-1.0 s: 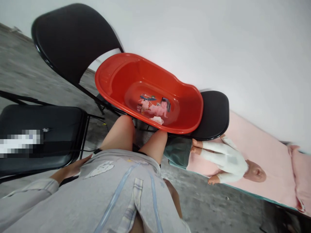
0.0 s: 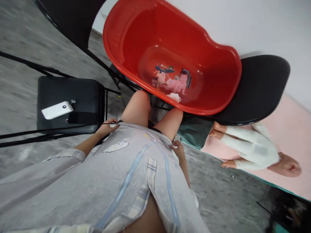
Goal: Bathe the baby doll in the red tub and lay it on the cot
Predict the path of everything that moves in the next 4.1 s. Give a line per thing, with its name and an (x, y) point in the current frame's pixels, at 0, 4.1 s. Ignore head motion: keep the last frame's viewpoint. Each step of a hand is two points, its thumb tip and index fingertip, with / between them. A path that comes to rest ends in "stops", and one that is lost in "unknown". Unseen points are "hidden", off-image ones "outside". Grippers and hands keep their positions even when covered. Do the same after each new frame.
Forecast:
left hand: (123, 124)/(118, 124) (216, 139)/(224, 139)
right hand: (168, 143)/(172, 146) (272, 178)/(255, 166)

